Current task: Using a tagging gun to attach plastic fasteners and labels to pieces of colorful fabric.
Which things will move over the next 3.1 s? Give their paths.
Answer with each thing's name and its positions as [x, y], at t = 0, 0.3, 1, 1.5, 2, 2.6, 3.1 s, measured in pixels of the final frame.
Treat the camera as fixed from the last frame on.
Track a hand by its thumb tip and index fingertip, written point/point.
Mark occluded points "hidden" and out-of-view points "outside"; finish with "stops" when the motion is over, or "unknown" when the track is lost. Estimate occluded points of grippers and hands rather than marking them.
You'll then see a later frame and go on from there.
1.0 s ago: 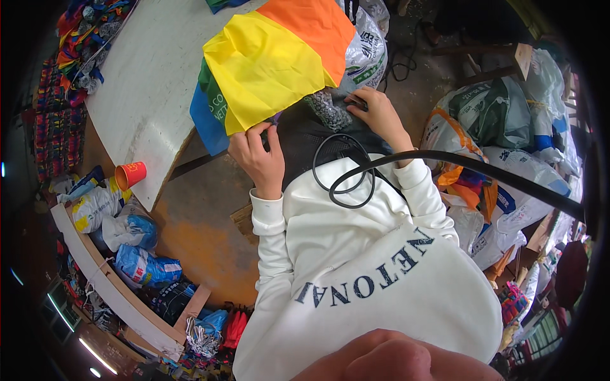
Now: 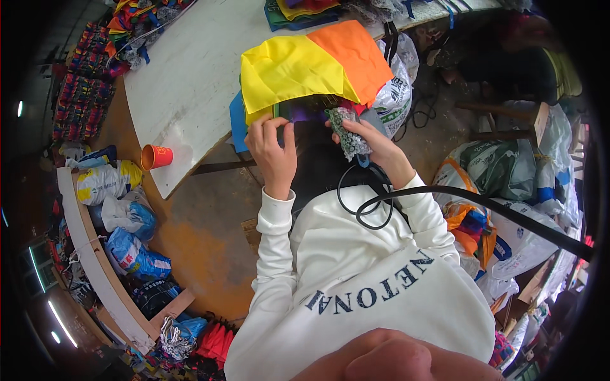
rainbow umbrella canopy: [310, 71] [315, 57] [315, 99] [318, 93] [321, 88] [313, 91] [309, 95]
small clear bag of metal fasteners: [350, 133] [364, 105] [350, 140] [355, 144] [354, 144] hidden hidden
small dark thread snips: hidden hidden [357, 140] [364, 144] [375, 139] [314, 124] [324, 130]
left hand: [291, 123]/[284, 122] [312, 137]/[308, 129] [324, 178]/[329, 171] [344, 128]/[345, 122] [328, 127]/[328, 123] [300, 152]/[299, 146] [289, 152]/[285, 151]
right hand: [344, 121]/[330, 126] [361, 118]/[361, 102] [354, 148]/[363, 129] [353, 153]/[357, 131] [359, 141]/[353, 123] [298, 130]/[284, 124] [304, 145]/[297, 132]

